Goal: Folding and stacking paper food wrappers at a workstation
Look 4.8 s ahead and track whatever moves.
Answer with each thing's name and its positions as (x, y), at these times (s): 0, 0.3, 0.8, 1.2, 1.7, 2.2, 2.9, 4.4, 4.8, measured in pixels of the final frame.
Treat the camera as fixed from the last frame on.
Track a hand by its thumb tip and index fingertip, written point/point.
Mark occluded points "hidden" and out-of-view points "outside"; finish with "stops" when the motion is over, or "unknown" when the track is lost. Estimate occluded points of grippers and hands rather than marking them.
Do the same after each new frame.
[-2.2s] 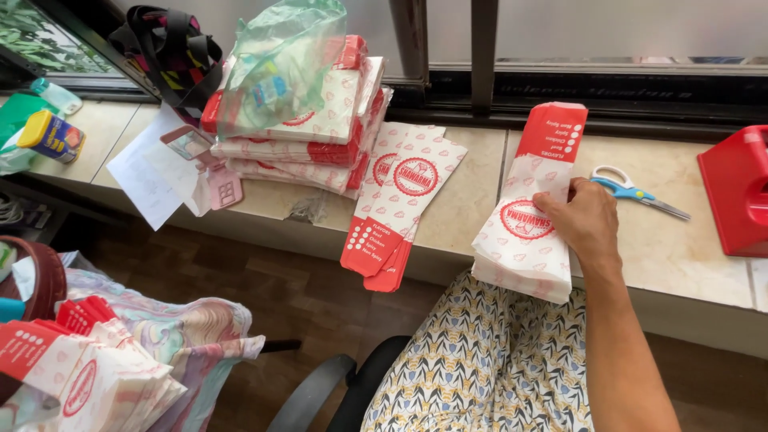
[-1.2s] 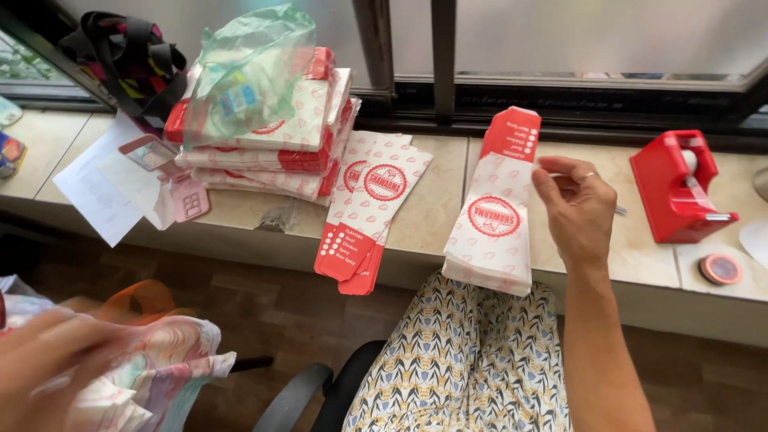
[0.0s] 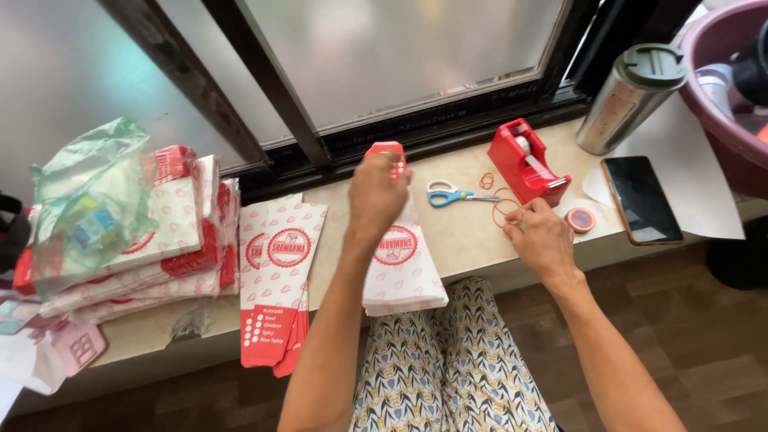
thick bundle of red-and-white shawarma wrappers: (397, 240) (392, 232) (399, 229) (395, 229) (397, 226) (407, 201) (410, 192) (436, 318) (434, 297)
thin orange rubber band: (503, 216) (502, 205) hidden hidden hidden hidden hidden (464, 218) (472, 212)
left hand: (406, 171)/(399, 157) (393, 211)/(362, 221) (399, 228)/(374, 226) (392, 230)/(370, 225) (407, 220)/(375, 197) (419, 202)/(398, 172) (422, 203)/(374, 154) (449, 292)/(465, 249) (430, 287)/(438, 274)
right hand: (506, 227)/(510, 220) (510, 196)/(506, 202) (398, 230)/(416, 225) (399, 221)/(417, 215) (386, 216)/(409, 180) (402, 223)/(402, 186) (404, 225)/(410, 195) (468, 281)/(455, 217) (472, 282)/(463, 228)

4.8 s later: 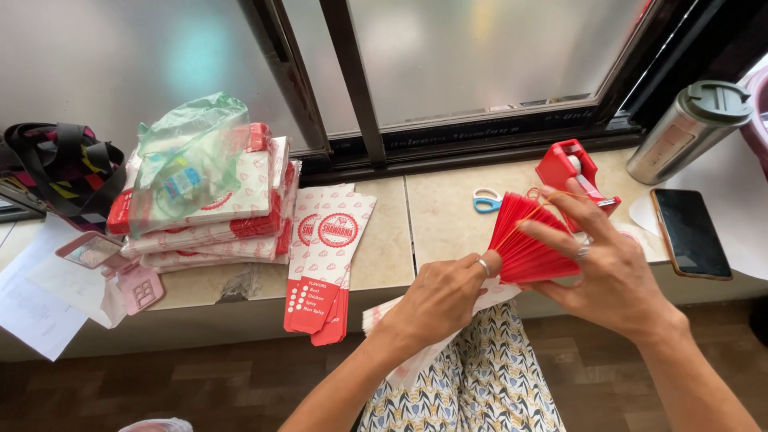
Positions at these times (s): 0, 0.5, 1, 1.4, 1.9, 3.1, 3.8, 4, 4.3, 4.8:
thick bundle of red-and-white shawarma wrappers: (486, 286) (466, 314) (453, 300) (454, 294) (492, 306) (480, 274) (486, 282) (477, 283) (459, 283) (452, 280)
thin orange rubber band: (532, 214) (509, 279) (517, 292) (501, 300) (499, 312) (495, 280) (472, 294) (469, 284) (460, 277) (451, 278)
left hand: (475, 283)/(487, 270) (446, 327)/(479, 340) (455, 289)/(430, 282) (448, 273)/(415, 272) (495, 304)/(466, 254) (467, 281)/(462, 261) (478, 306)/(460, 288) (471, 298)/(452, 277) (442, 284)/(437, 270) (453, 296)/(431, 275)
right hand: (521, 281)/(524, 225) (524, 334)/(518, 264) (519, 314)/(525, 304) (518, 316)/(525, 308) (514, 308)/(522, 295) (518, 290)/(529, 249) (486, 272)/(492, 268) (498, 270)/(493, 253) (477, 304)/(472, 292) (471, 313)/(473, 279)

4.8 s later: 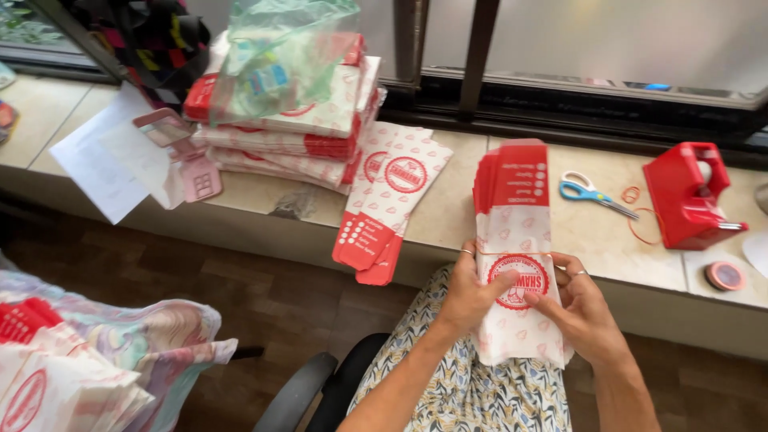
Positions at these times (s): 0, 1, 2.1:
thick bundle of red-and-white shawarma wrappers: (517, 256) (526, 274) (531, 204)
thin orange rubber band: (516, 253) (538, 279) (524, 203)
left hand: (517, 273)/(494, 245) (534, 251)/(516, 224) (439, 217)/(445, 181)
right hand: (527, 294)/(537, 261) (520, 286)/(527, 278) (596, 225)/(623, 186)

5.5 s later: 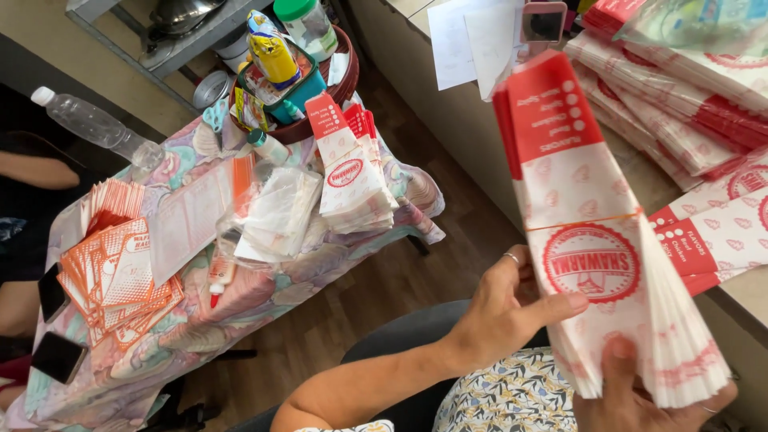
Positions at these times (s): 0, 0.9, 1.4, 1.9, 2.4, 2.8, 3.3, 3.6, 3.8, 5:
thick bundle of red-and-white shawarma wrappers: (588, 234) (330, 110) (331, 144) (343, 160) (506, 176) stops
thin stack of red-and-white shawarma wrappers: (720, 228) (720, 228) (720, 228) (720, 228) (720, 228) outside (744, 313) (745, 315) (744, 317) (729, 295)
thin orange rubber band: (584, 221) (326, 104) (325, 140) (339, 148) (356, 159) (356, 159) (356, 159) (356, 159) (356, 159) hidden
left hand: (578, 298)/(563, 267) (314, 157)/(316, 136) (306, 180)/(310, 170) (310, 184)/(307, 169) (632, 205)/(629, 181) (722, 269)/(688, 244) (689, 290)/(679, 283) (685, 302)/(680, 284) (694, 306)/(695, 303) (717, 286)/(709, 268)
right hand: (626, 345)/(719, 377) (621, 359)/(642, 336) (653, 375)/(657, 359) (658, 394)/(653, 389) (713, 353)/(707, 333) (713, 299)/(706, 293) (723, 333)/(727, 326) (696, 331)/(742, 330) (699, 341)/(743, 333) outside

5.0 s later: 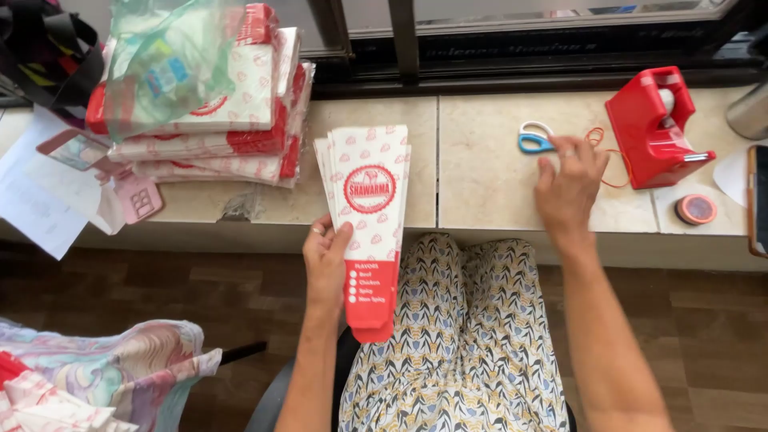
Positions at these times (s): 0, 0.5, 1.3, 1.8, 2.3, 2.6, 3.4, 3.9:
thin stack of red-and-white shawarma wrappers: (368, 226) (349, 178) (356, 176) (352, 168) stops
blue-and-white scissors: (547, 142) (595, 136) (596, 153) (605, 139) (641, 153) stops
red tape dispenser: (655, 128) (655, 128) (700, 115) stops
small nested bunch of shawarma wrappers: hidden hidden hidden hidden (453, 179) (472, 213) (469, 246) (259, 243)
left hand: (352, 231)/(346, 220) (339, 171)/(329, 164) (386, 197)/(348, 160) (349, 181)/(345, 171) (399, 193)/(400, 190) (457, 280)/(435, 190) (435, 288)/(435, 227) (261, 292)/(230, 243)
right hand: (539, 163)/(544, 145) (592, 154)/(598, 145) (666, 150)/(766, 140) (585, 162)/(583, 144) (572, 166)/(567, 131) (530, 200)/(533, 186) (544, 227)/(544, 207) (590, 180)/(587, 181)

